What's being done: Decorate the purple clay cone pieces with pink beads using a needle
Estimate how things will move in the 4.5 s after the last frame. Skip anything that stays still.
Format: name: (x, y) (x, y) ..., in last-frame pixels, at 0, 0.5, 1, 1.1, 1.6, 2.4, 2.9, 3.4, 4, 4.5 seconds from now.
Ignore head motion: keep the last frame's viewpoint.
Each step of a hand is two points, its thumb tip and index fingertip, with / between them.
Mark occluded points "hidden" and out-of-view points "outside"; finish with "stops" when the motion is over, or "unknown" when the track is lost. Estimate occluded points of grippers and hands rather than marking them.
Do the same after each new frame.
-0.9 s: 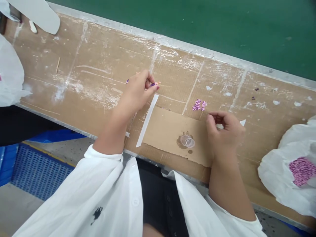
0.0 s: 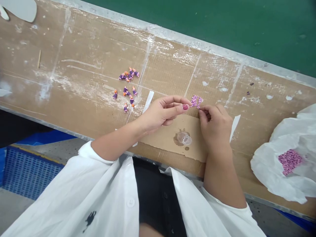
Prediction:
thin needle: (198, 109) (202, 108) (196, 113) (208, 110) (204, 133) (204, 134) (208, 135) (189, 140) (209, 136) (206, 135)
purple clay cone piece: (188, 107) (180, 111) (179, 111) (191, 116) (198, 130) (191, 128) (195, 128) (190, 109) (198, 128) (200, 131)
left hand: (198, 109)/(187, 109) (208, 122)/(193, 117) (208, 122)/(193, 117) (209, 125)/(194, 121) (216, 142)/(200, 136) (206, 139)/(199, 138) (207, 135)/(204, 136) (198, 114)/(191, 111) (212, 135)/(195, 128) (216, 142)/(195, 129)
right hand: (201, 111)/(198, 113) (205, 111)/(203, 113) (202, 111)/(203, 114) (207, 114)/(208, 118) (201, 132)/(202, 135) (199, 134)/(205, 138) (204, 135)/(210, 141) (192, 140)/(193, 147) (202, 135)/(209, 140) (200, 134)/(204, 139)

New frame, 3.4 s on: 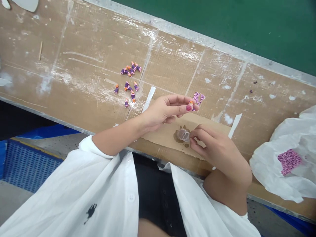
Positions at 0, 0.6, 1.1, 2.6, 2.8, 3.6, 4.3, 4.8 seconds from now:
thin needle: (189, 136) (209, 131) (207, 130) (205, 105) (206, 104) (197, 104) (225, 120) (204, 128)
purple clay cone piece: (192, 104) (200, 123) (200, 126) (137, 67) hidden hidden hidden hidden
purple clay cone piece: hidden hidden hidden hidden hidden (134, 67) (193, 112) (198, 126)
left hand: (199, 109)/(192, 106) (213, 130)/(196, 124) (217, 136)/(195, 125) (147, 66)/(146, 67) (138, 70)/(139, 68) (135, 70)/(138, 69) (211, 115)/(191, 116) (219, 139)/(198, 133)
right hand: (192, 136)/(193, 143) (202, 131)/(209, 135) (201, 130)/(205, 134) (208, 109)/(206, 109) (208, 109)/(205, 108) (197, 108)/(198, 112) (223, 119)/(219, 127) (206, 128)/(203, 131)

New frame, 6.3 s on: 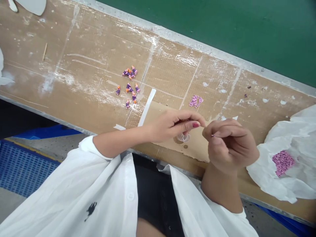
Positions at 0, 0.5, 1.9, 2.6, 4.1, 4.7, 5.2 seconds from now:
thin needle: (212, 135) (188, 137) (200, 138) (201, 136) (205, 137) (203, 132) (202, 127)
purple clay cone piece: (197, 123) (190, 111) (195, 134) (198, 133) (200, 134) (199, 130) (196, 125)
left hand: (209, 128)/(202, 128) (207, 113)/(191, 114) (219, 146)/(195, 135) (221, 139)/(196, 132) (221, 139)/(202, 134) (220, 136)/(197, 132) (214, 132)/(196, 129)
right hand: (211, 136)/(215, 141) (190, 139)/(191, 144) (199, 135)/(200, 143) (199, 134)/(202, 142) (199, 135)/(203, 140) (196, 131)/(200, 135) (196, 130)/(200, 127)

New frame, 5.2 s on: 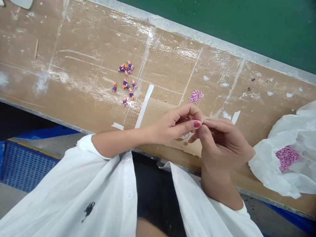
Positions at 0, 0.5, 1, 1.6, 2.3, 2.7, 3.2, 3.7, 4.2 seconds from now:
thin needle: (202, 124) (204, 125) (202, 123) (203, 126) (203, 135) (193, 136) (197, 134) (202, 133) (200, 136)
purple clay cone piece: (196, 122) (196, 121) (196, 120) (195, 123) (198, 131) (191, 109) (192, 115) (198, 130) (197, 132)
left hand: (215, 128)/(195, 126) (212, 131)/(197, 126) (215, 130)/(194, 125) (217, 134)/(195, 128) (201, 135)/(194, 139) (208, 103)/(192, 108) (213, 114)/(193, 114) (223, 133)/(197, 127) (218, 141)/(195, 132)
right hand: (196, 126)/(199, 123) (197, 126)/(203, 121) (196, 124)/(197, 123) (196, 127)/(204, 125) (198, 133)/(201, 140) (197, 134)/(197, 141) (199, 132)/(198, 140) (200, 131)/(200, 141) (199, 133)/(197, 141)

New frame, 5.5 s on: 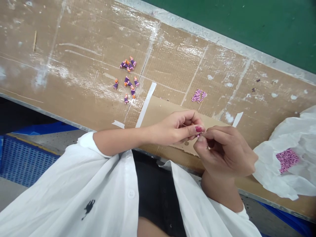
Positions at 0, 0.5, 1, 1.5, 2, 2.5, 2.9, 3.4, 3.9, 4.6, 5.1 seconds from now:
thin needle: (202, 135) (222, 132) (207, 105) (196, 102) (194, 103) (193, 103) (195, 103) (199, 116) (200, 117) (204, 120) (210, 130)
purple clay cone piece: (199, 132) (162, 93) hidden hidden hidden hidden hidden hidden hidden hidden hidden
purple clay cone piece: hidden hidden hidden (174, 82) (183, 95) (183, 97) (184, 99) (195, 114) (196, 115) (198, 117) (198, 114)
left hand: (226, 141)/(197, 131) (176, 73)/(174, 83) unknown
right hand: (199, 133)/(197, 138) (217, 131)/(224, 130) (207, 109)/(204, 108) (198, 104)/(195, 107) (196, 104)/(193, 107) (196, 104)/(192, 107) (197, 105)/(195, 109) (200, 118)/(196, 122) (195, 120)/(198, 117) (199, 122)/(203, 121) (207, 130)/(210, 136)

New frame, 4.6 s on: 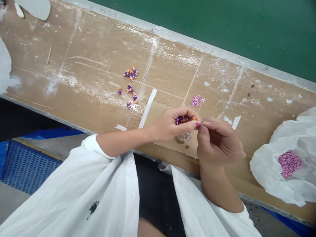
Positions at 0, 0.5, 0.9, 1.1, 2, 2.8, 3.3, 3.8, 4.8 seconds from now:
thin needle: (201, 124) (208, 132) (189, 138) (191, 138) (200, 134) (214, 128) (206, 129) (209, 118) (198, 109)
purple clay cone piece: (196, 120) (195, 118) (189, 109) (191, 111) (196, 131) (194, 119) hidden hidden hidden
purple clay cone piece: hidden hidden hidden hidden hidden hidden hidden (135, 68) (178, 96)
left hand: (210, 128)/(194, 127) (211, 124)/(189, 122) (208, 106)/(185, 113) (208, 108)/(186, 114) (220, 133)/(189, 131) (209, 126)/(191, 121) (160, 41)/(145, 77) (138, 73)/(137, 72) (196, 97)/(178, 101)
right hand: (197, 126)/(200, 125) (205, 133)/(208, 139) (192, 138)/(194, 145) (196, 137)/(197, 145) (197, 133)/(196, 138) (210, 131)/(216, 128) (204, 132)/(207, 130) (211, 121)/(208, 122) (200, 111)/(198, 112)

